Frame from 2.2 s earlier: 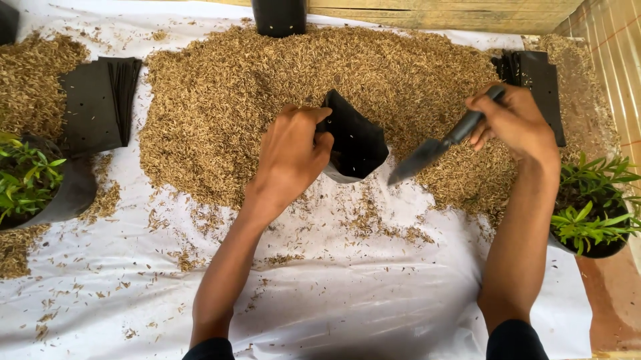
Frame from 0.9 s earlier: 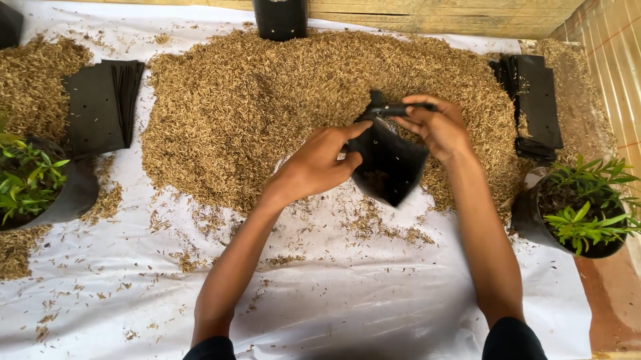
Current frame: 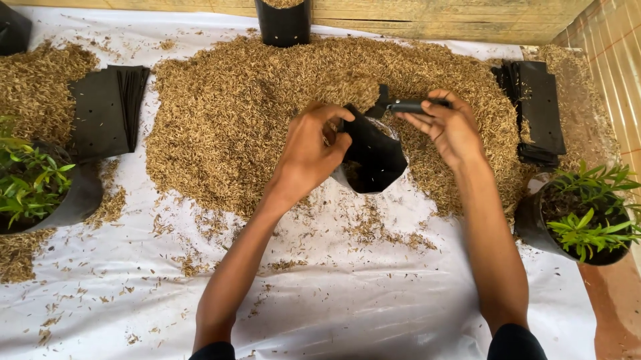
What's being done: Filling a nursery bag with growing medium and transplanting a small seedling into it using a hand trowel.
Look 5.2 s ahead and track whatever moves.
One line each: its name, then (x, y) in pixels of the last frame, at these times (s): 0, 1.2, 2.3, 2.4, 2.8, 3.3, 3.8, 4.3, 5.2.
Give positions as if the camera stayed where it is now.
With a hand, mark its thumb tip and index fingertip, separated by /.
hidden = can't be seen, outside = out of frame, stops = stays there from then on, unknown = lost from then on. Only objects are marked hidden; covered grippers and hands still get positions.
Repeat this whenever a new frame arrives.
open black plastic nursery bag: (371, 153) (365, 154) (365, 154) (362, 154) (360, 152) (352, 150) stops
black hand trowel: (387, 105) (430, 118) (416, 149) (415, 148) (405, 145) (394, 140) stops
left hand: (340, 136)/(349, 116) (333, 134)/(341, 99) (340, 144)/(359, 120) (338, 144)/(358, 120) (333, 142)/(357, 119) (320, 193)/(317, 189) (336, 192)/(329, 182) (332, 188)/(327, 183) (324, 188)/(322, 185)
right hand: (429, 106)/(431, 94) (467, 128)/(474, 96) (424, 148)/(410, 136) (419, 162)/(404, 144) (380, 169)/(380, 148) (367, 174)/(368, 169) (363, 178)/(372, 181) (367, 176)/(372, 182) (372, 174)/(376, 181)

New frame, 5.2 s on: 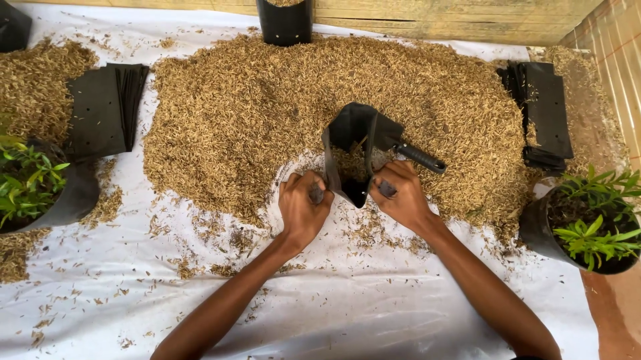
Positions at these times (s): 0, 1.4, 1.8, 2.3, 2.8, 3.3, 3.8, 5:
left hand: (324, 193)/(322, 191) (324, 196)/(321, 201) (325, 196)/(321, 203) (325, 196)/(321, 203) (325, 196)/(321, 205) (325, 197)/(321, 205) (323, 197)/(320, 206) (325, 202)/(323, 160)

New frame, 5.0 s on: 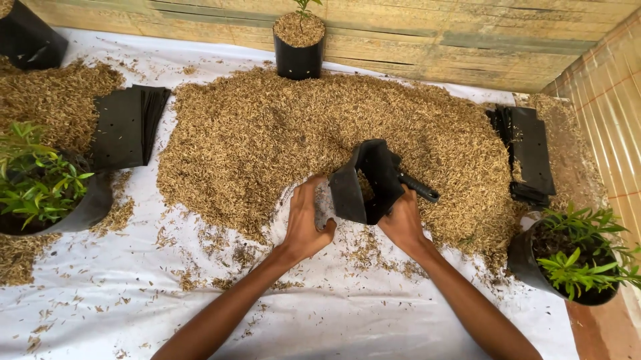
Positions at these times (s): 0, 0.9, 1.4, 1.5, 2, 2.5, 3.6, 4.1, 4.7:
open black plastic nursery bag: (365, 184) (364, 188) (365, 190) (365, 192) (366, 193) (370, 195) (366, 173) (360, 171) (360, 171)
left hand: (328, 221)/(329, 181) (327, 223)/(331, 182) (329, 222)/(331, 185) (328, 222)/(329, 185) (324, 219)/(333, 199) (332, 224)/(335, 206) (330, 208)/(327, 197) (338, 210)/(336, 209) (336, 210)/(334, 210)
right hand: (375, 206)/(381, 208) (373, 204)/(379, 195) (373, 203)/(379, 194) (372, 204)/(378, 192) (368, 204)/(379, 180) (378, 207)/(378, 185) (385, 197)/(396, 185) (378, 201)/(383, 193) (374, 203)/(377, 209)

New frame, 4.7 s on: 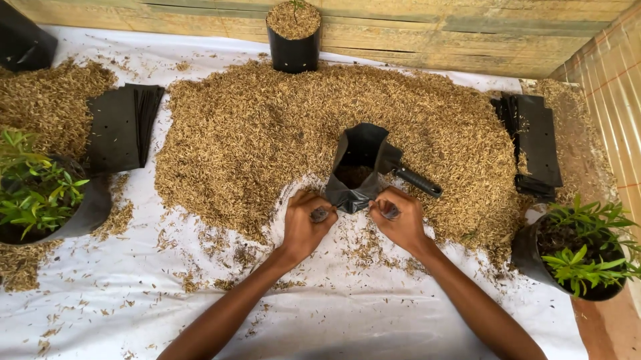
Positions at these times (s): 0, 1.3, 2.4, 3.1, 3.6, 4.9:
open black plastic nursery bag: (357, 169) (357, 169) (357, 169) (357, 169) (362, 177) (353, 189)
black hand trowel: (397, 169) (397, 169) (397, 168) (449, 99) (378, 154) (373, 176)
left hand: (334, 211)/(332, 211) (333, 215)/(330, 216) (332, 219)/(328, 218) (346, 193)/(341, 164) (338, 201)/(353, 197) (327, 213)/(347, 199)
right hand: (372, 203)/(376, 208) (367, 206)/(376, 203) (404, 180)/(411, 165) (466, 87)/(489, 73) (388, 153)/(378, 135) (373, 168)/(377, 147)

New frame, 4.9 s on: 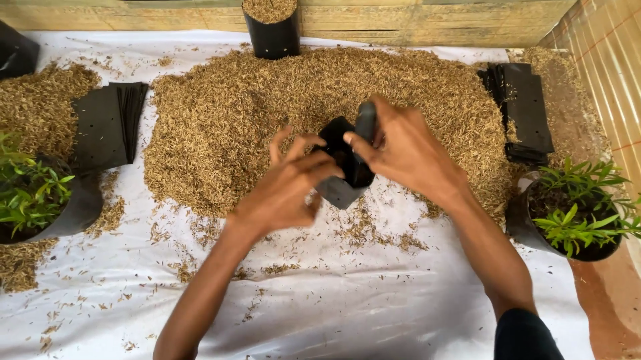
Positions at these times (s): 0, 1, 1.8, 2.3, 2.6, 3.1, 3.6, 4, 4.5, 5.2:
open black plastic nursery bag: (345, 167) (347, 171) (344, 174) (350, 175) (346, 177) (348, 184) (352, 189) (354, 192) (347, 205) (337, 207)
black hand trowel: (362, 148) (372, 147) (364, 165) (371, 166) (368, 166) (377, 167) (380, 165) (381, 171) (372, 182) (363, 199)
left hand: (319, 189)/(337, 174) (327, 188)/(344, 179) (304, 198)/(331, 185) (315, 197)/(330, 200) (308, 194)/(323, 193) (297, 188)/(316, 179) (347, 169)/(351, 143) (333, 161)/(337, 154) (336, 159)/(341, 157) (335, 169)/(348, 162)
right hand: (361, 140)/(364, 119) (374, 139)/(375, 122) (371, 164)/(364, 148) (377, 169)/(370, 156) (375, 172)/(366, 156) (386, 176)/(379, 160) (395, 180)/(383, 161) (392, 181)/(382, 163) (394, 199)/(375, 181) (376, 226)/(367, 203)

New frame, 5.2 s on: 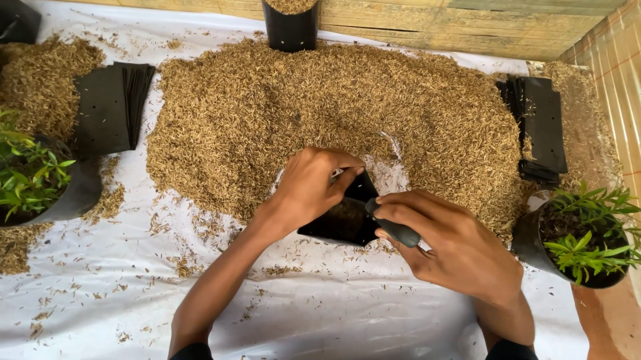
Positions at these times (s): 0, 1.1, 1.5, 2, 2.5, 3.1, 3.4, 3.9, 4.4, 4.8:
open black plastic nursery bag: (343, 210) (352, 206) (353, 201) (358, 180) (364, 177) (371, 202) (369, 205) stops
black hand trowel: (375, 210) (365, 205) (366, 205) (376, 194) (394, 172) (390, 190) (383, 191) (373, 200) (380, 199) (395, 190)
left hand: (346, 174)/(360, 167) (352, 162)/(363, 149) (351, 159)/(361, 149) (336, 166)/(355, 127) (377, 212)/(376, 194) (341, 213)/(360, 217) (338, 221)/(354, 228) (333, 219)/(348, 230) (329, 220)/(349, 228) (337, 236)/(350, 222)
right hand: (386, 238)/(379, 214) (387, 228)/(375, 208) (385, 230)/(371, 210) (383, 210)/(386, 186) (404, 179)/(407, 160) (407, 192)/(396, 171) (394, 190)/(387, 171) (386, 205)/(379, 187) (388, 210)/(384, 188) (409, 198)/(407, 176)

